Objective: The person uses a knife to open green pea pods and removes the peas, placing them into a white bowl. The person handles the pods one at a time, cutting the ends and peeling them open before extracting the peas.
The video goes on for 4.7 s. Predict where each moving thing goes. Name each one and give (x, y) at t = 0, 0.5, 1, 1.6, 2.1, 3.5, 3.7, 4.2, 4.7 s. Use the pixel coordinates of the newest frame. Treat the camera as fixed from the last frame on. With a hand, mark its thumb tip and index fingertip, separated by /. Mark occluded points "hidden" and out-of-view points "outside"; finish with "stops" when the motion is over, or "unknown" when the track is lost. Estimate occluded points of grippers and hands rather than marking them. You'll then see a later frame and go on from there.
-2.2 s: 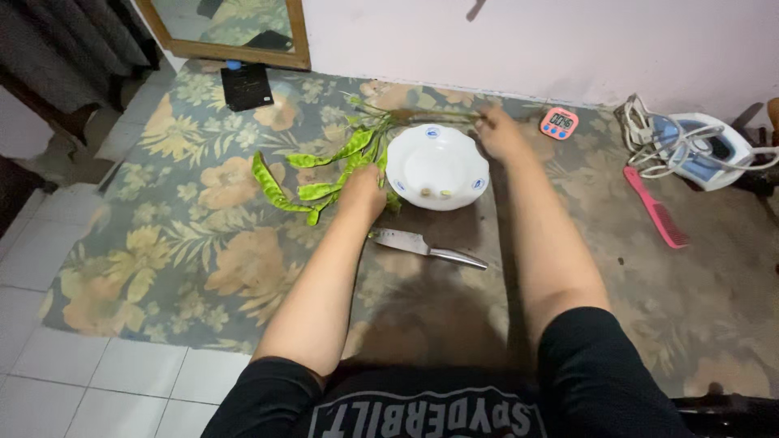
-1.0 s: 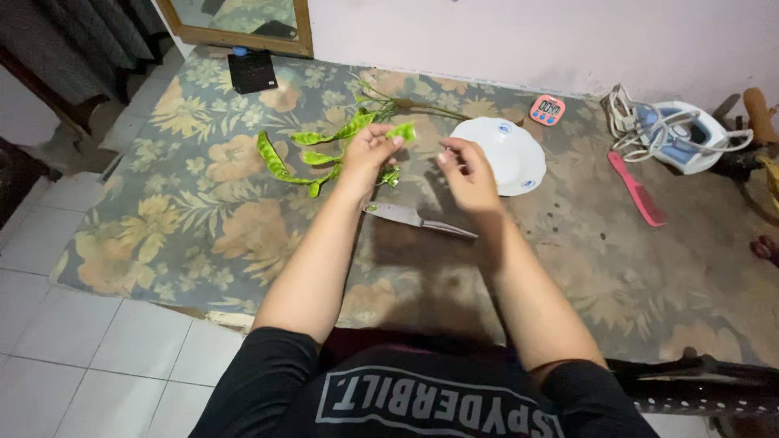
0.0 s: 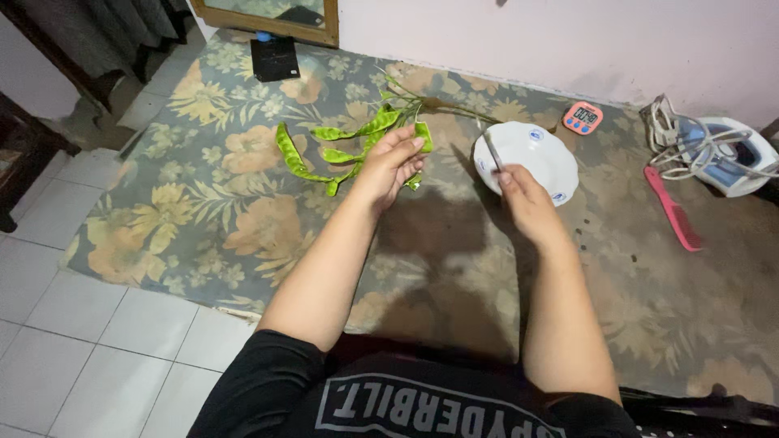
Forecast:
steel kitchen knife: (497, 161) (454, 178) (452, 181) (478, 164) (449, 180) stops
short green pod piece: (424, 136) (445, 149) (450, 157) (461, 169) (449, 157) (444, 154) (446, 153) (451, 155) (453, 158)
left hand: (414, 142)/(420, 130) (433, 157)/(441, 156) (438, 164)/(445, 165) (450, 174)/(458, 168) (434, 162)/(445, 162) (431, 155)/(441, 157) (435, 153)/(452, 153) (435, 160)/(450, 159) (440, 166)/(448, 164)
right hand: (503, 179)/(497, 176) (463, 198)/(466, 165) (460, 201)/(463, 164) (494, 187)/(473, 160) (460, 199)/(460, 163) (461, 200)/(458, 165) (458, 199)/(461, 162) stops

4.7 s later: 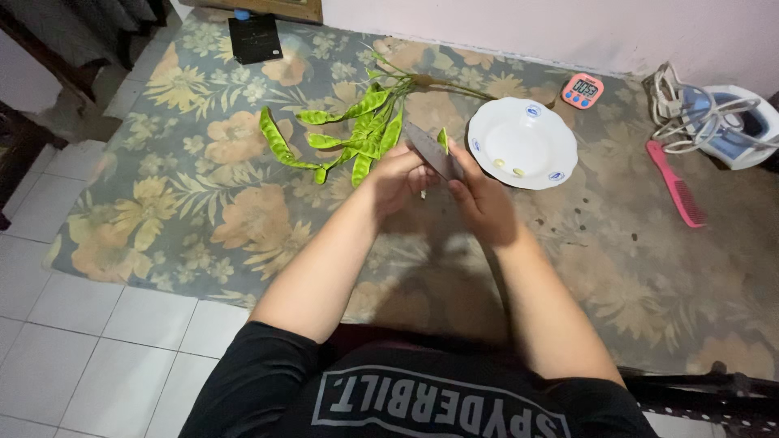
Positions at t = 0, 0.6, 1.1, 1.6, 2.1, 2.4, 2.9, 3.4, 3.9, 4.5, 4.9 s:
steel kitchen knife: (441, 162) (440, 163) (443, 159) (470, 150) (460, 157) (467, 153) (448, 160) (443, 164) (441, 164) stops
short green pod piece: (443, 141) (446, 150) (454, 158) (452, 158) (424, 133) (430, 138) (433, 145) (437, 140) (441, 145) (445, 150) (448, 155)
left hand: (429, 150)/(438, 148) (435, 158)/(436, 163) (439, 164)/(445, 157) (441, 163)/(457, 154) (416, 138)/(422, 117) (429, 149)/(428, 128) (431, 149)/(444, 132) (424, 143)/(431, 135) (427, 148)/(432, 136) (431, 152)/(441, 140) (432, 156)/(443, 139)
right hand: (452, 184)/(454, 146) (455, 187)/(455, 147) (457, 182)/(459, 145) (491, 154)/(459, 150) (474, 155)/(463, 196) (482, 168)/(462, 140) (468, 179)/(451, 149) (456, 188)/(454, 151) stops

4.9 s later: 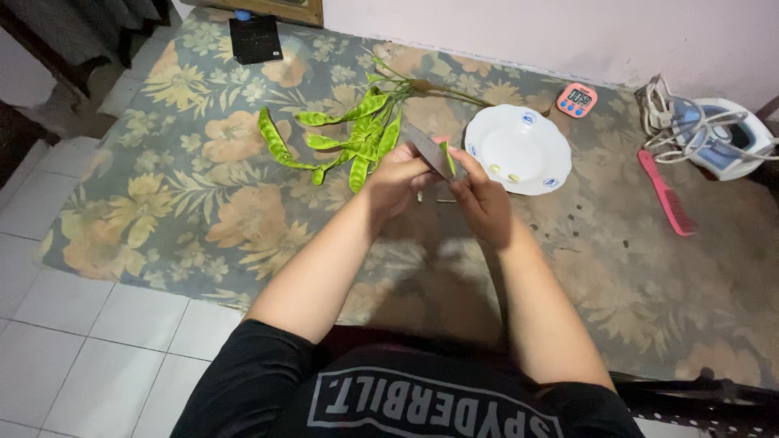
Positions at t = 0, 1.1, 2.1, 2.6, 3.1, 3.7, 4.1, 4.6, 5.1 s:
steel kitchen knife: (438, 161) (447, 157) (455, 158) (446, 157) (443, 160) (447, 163) (443, 159) (438, 158) (436, 155)
short green pod piece: (448, 157) (453, 160) (426, 136) (438, 143) (446, 140) stops
left hand: (432, 158)/(443, 141) (439, 159)/(450, 148) (419, 139)/(424, 117) (430, 150)/(436, 132) (428, 150)/(439, 144) (436, 159)/(448, 145) (433, 158)/(445, 151) stops
right hand: (455, 186)/(455, 151) (460, 175)/(453, 145) (466, 159)/(447, 164) (460, 182)/(452, 150) (458, 183)/(461, 145) (461, 182)/(459, 147) (452, 180)/(467, 135) (453, 181)/(457, 142) (444, 176)/(458, 135)

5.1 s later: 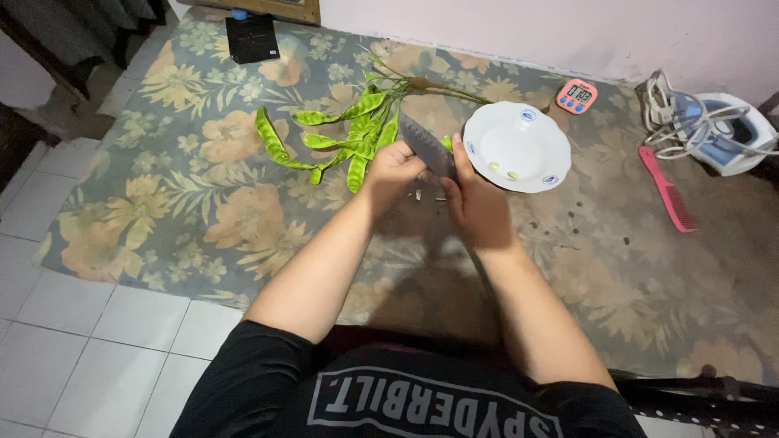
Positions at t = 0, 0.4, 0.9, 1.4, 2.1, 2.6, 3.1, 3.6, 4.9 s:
steel kitchen knife: (436, 156) (436, 153) (448, 150) (469, 154) (442, 186) (457, 206) stops
short green pod piece: (447, 144) (446, 143) (444, 156) (443, 152) (431, 148) (444, 170) (449, 168) (449, 169) (457, 173)
left hand: (429, 156)/(439, 153) (429, 156)/(439, 157) (432, 156)/(442, 154) (432, 153)/(445, 150) (423, 142)/(435, 138) (441, 158)/(447, 156) (446, 167)/(454, 168) (444, 164)/(453, 169) (454, 176)/(464, 168)
right hand: (443, 177)/(458, 135) (444, 177)/(459, 135) (461, 165)/(448, 144) (490, 153)/(453, 142) (449, 191)/(453, 186) (454, 176)/(453, 167) (457, 175)/(461, 173) (461, 172)/(463, 176) (476, 170)/(472, 174)

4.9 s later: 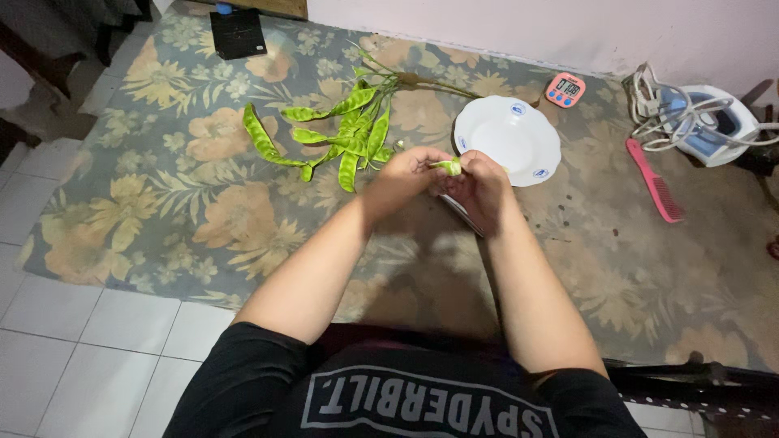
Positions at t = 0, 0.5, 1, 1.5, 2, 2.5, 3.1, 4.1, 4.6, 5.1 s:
short green pod piece: (448, 167) (440, 155) (437, 154) (429, 158) (430, 141) (443, 142) (453, 156) (443, 157) (421, 133) (448, 154)
left hand: (445, 170)/(455, 162) (437, 160)/(445, 154) (437, 158)/(441, 150) (433, 160)/(442, 157) (426, 147)/(428, 134) (434, 151)/(435, 142) (439, 157)/(451, 159) (431, 158)/(437, 156) (406, 131)/(413, 132) (434, 157)/(440, 157)
right hand: (467, 163)/(463, 168) (457, 154)/(459, 149) (451, 160)/(451, 152) (447, 161)/(450, 156) (543, 132)/(538, 135) (489, 143)/(479, 145) (466, 154)/(456, 163) (458, 154)/(452, 164) (446, 159)/(451, 167) (448, 159)/(442, 168)

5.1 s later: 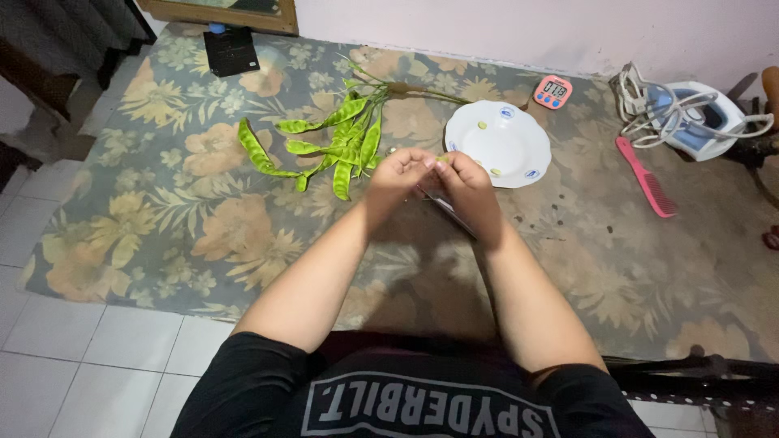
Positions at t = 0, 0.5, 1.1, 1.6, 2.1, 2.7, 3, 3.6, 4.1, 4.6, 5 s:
steel kitchen knife: (439, 202) (439, 202) (433, 190) (456, 155) (417, 148) (418, 154) (418, 153) (416, 155) (434, 146) (438, 151) (433, 182)
short green pod piece: (439, 159) (429, 160) (404, 132) (396, 126) (420, 143) (419, 141) (422, 142) (428, 149) (423, 151) (413, 141) (418, 149)
left hand: (426, 162)/(432, 162) (417, 151)/(428, 158) (394, 134)/(400, 127) (396, 134)/(390, 122) (412, 148)/(424, 138) (407, 147)/(415, 132) (409, 148)/(417, 136) (414, 157)/(422, 143) (414, 153)/(422, 147) (405, 145)/(411, 134) (415, 150)/(422, 139)
right hand: (440, 164)/(434, 173) (449, 159)/(433, 174) (436, 203)/(446, 198) (466, 162)/(467, 172) (434, 174)/(429, 144) (430, 177)/(431, 143) (431, 175)/(431, 143) (428, 173)/(431, 146) (450, 161)/(432, 151) (449, 159)/(445, 162) (438, 173)/(445, 168)

